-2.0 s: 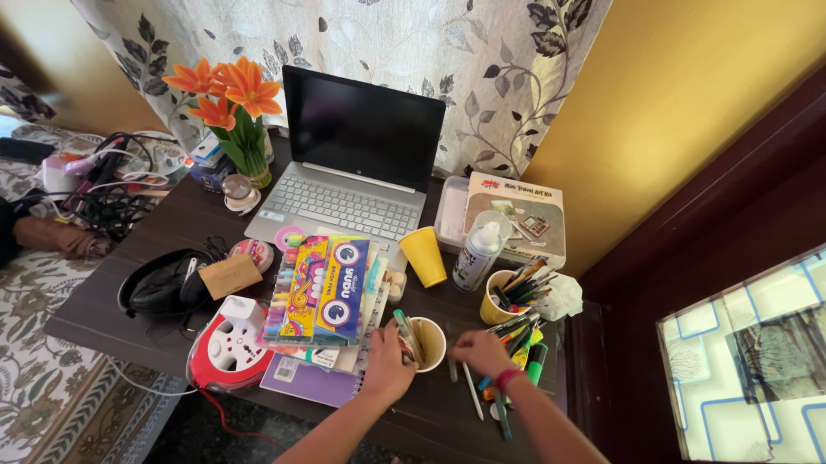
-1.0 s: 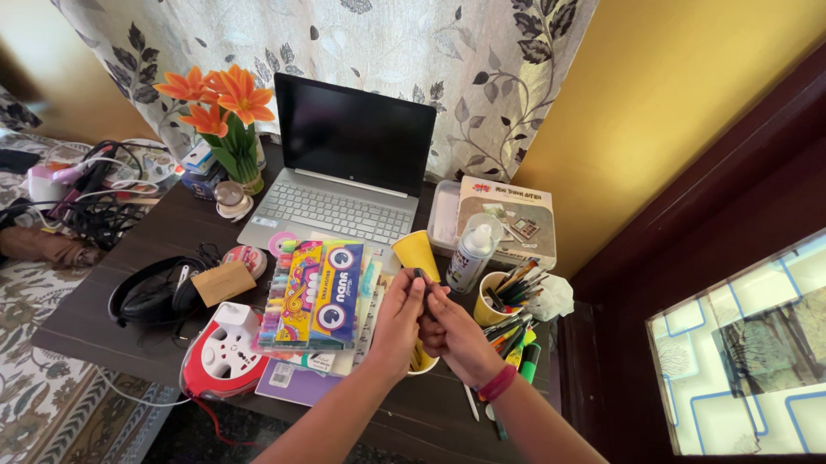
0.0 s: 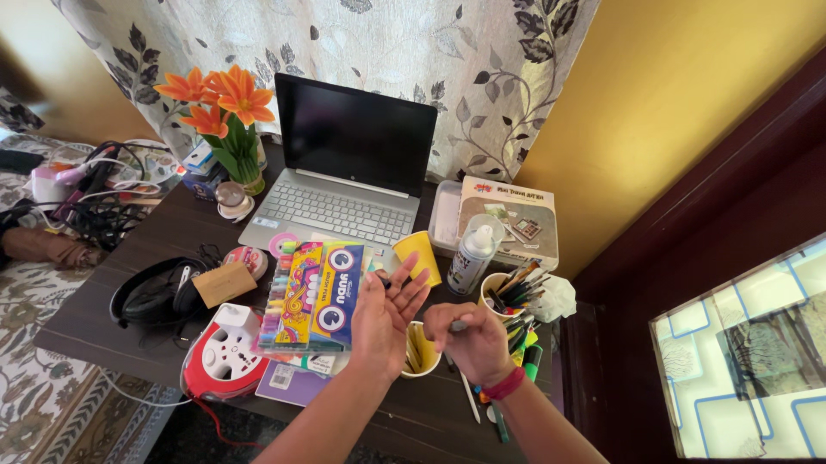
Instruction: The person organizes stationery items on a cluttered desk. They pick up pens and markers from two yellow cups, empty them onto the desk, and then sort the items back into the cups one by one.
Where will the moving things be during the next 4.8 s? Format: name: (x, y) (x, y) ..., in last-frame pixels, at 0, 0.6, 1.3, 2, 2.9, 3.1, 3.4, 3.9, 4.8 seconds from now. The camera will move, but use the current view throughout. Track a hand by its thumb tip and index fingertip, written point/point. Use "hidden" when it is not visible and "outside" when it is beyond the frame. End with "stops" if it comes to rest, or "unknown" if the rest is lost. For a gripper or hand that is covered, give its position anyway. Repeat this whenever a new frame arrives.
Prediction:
grey pen with black cap: (456, 326) (441, 293) (452, 295) (433, 289) (424, 295) (460, 278) (447, 307) (424, 337) hidden
slim grey pen: (449, 358) (449, 358) (449, 358) (449, 358) (449, 358) (449, 358) (449, 358) (450, 344) (450, 327)
left hand: (369, 273)/(389, 279) (369, 283)/(385, 273) (428, 285)/(426, 277) (417, 292)/(413, 283) (430, 301)/(421, 284) (424, 291)/(404, 255) (417, 296)/(398, 261) (425, 318)/(370, 258) (397, 310)/(393, 280)
right hand: (468, 313)/(442, 343) (450, 293)/(439, 282) (486, 291)/(474, 292) (454, 287)/(443, 287) (426, 308)/(426, 303) (461, 285)/(482, 263) (445, 306)/(453, 278) (437, 320)/(438, 315) (453, 336)/(456, 338)

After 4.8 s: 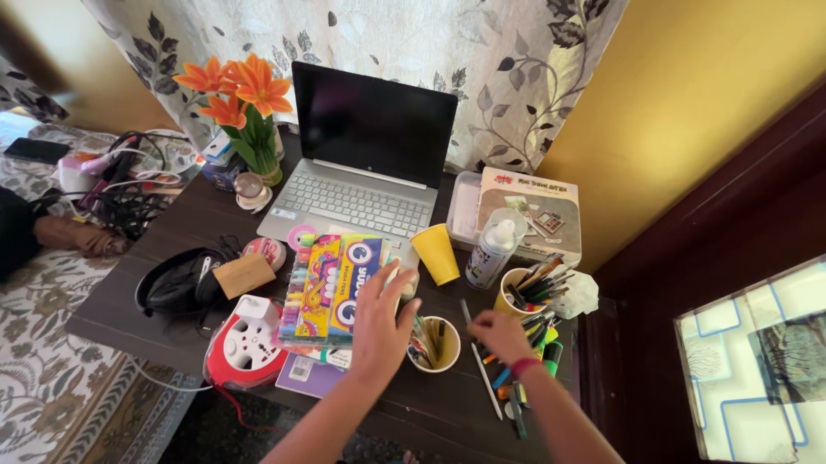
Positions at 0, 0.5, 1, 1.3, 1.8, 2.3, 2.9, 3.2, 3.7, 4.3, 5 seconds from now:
slim grey pen: (469, 321) (460, 291) (458, 291) (450, 292) hidden hidden hidden hidden (457, 312) (452, 304) (455, 300)
left hand: (415, 303)/(411, 272) (446, 293)/(446, 280) (460, 313)/(460, 302) (445, 284)/(457, 268) (431, 275)/(443, 285) (428, 276)/(448, 278) (426, 277)/(438, 292) (420, 275)/(440, 284) (421, 274)/(448, 282) (432, 277)/(466, 283) (442, 285)/(468, 282)
right hand: (469, 329)/(472, 330) (478, 297)/(469, 288) (462, 288)/(458, 271) (452, 287)/(449, 286) (448, 297)/(445, 295) (446, 296)/(439, 298) (436, 303)/(432, 299) (434, 303)/(430, 303) (456, 317)/(444, 329) (453, 310)/(441, 314) (453, 307)/(442, 296)

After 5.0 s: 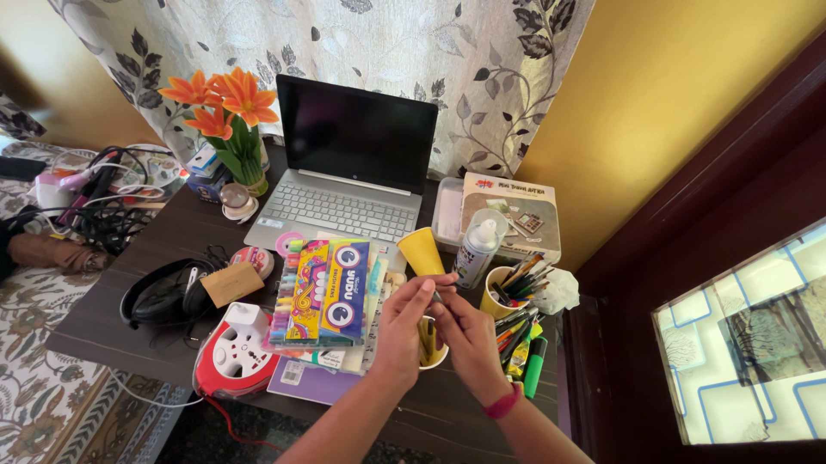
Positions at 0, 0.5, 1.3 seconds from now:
slim grey pen: (436, 298) (433, 301) (435, 328)
left hand: (425, 285)/(449, 282) (424, 297)/(428, 292) (426, 304)/(421, 284)
right hand: (435, 307)/(425, 296) (437, 311)/(442, 302) (436, 330)/(438, 322)

